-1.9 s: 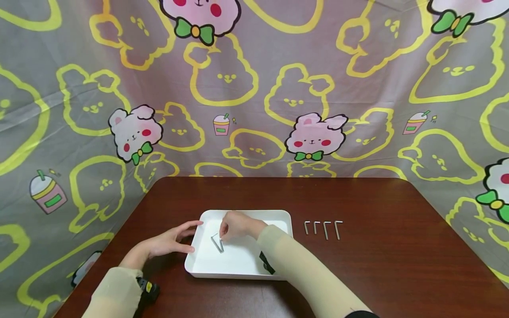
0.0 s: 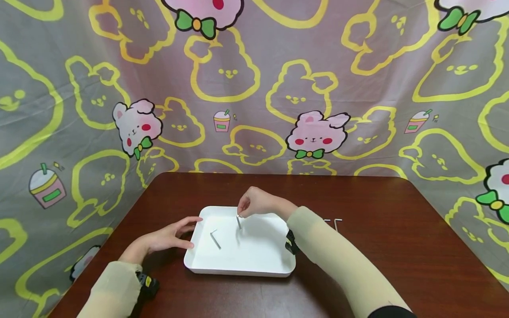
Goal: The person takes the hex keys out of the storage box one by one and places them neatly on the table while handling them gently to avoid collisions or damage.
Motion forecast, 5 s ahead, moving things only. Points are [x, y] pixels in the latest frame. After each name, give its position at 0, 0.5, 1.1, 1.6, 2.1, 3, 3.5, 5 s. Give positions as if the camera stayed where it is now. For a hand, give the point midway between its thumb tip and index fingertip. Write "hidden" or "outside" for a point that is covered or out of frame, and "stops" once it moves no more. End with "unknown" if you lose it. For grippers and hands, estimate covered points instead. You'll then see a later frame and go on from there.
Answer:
short silver hex key: [239, 222] [251, 218] [265, 214] [283, 210] [303, 206] [335, 210] [343, 218] [348, 227]
right hand: [239, 218] [252, 214] [265, 210] [283, 205] [304, 202] [337, 206] [346, 214] [348, 224]

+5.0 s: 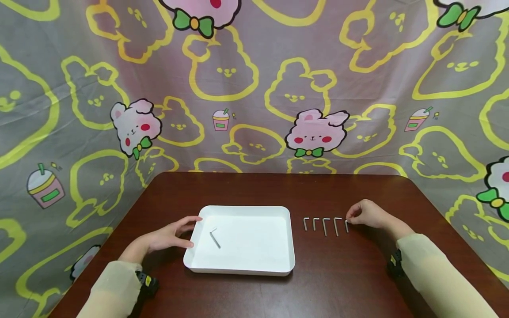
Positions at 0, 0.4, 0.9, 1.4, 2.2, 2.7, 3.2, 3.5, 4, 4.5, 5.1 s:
right hand: [348, 223] [348, 223] [347, 223] [345, 215] [318, 202] [298, 197] [276, 197] [266, 198] [252, 204] [239, 211] [226, 218]

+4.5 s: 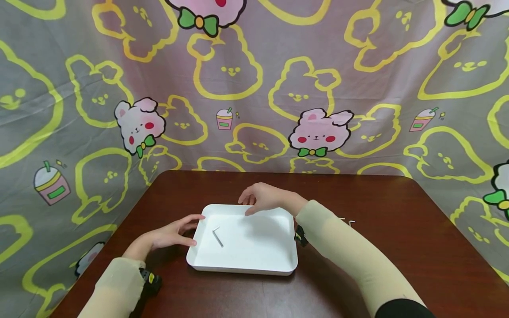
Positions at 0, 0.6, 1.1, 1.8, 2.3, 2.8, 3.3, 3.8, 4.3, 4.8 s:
right hand: [242, 210] [229, 217] [219, 219] [217, 229] [218, 232] [218, 234] [219, 234] [220, 235] [220, 232] [220, 230]

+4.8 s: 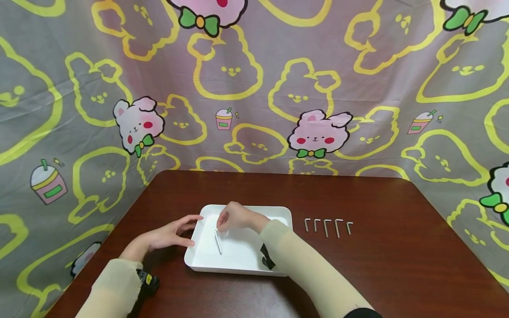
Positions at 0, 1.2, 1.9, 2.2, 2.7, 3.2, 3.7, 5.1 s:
long silver hex key: [218, 242] [226, 227] [246, 218] [257, 214] [276, 209] [294, 206] [309, 206] [353, 217]
right hand: [218, 230] [226, 218] [246, 207] [257, 204] [276, 200] [294, 196] [310, 196] [356, 208]

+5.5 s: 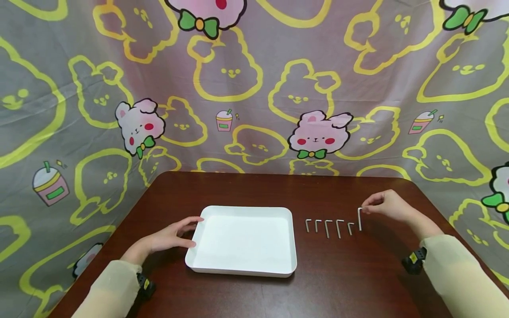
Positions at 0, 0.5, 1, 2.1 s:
long silver hex key: [360, 218] [360, 226] [361, 229] hidden
right hand: [364, 209] [364, 217] [364, 221] unknown

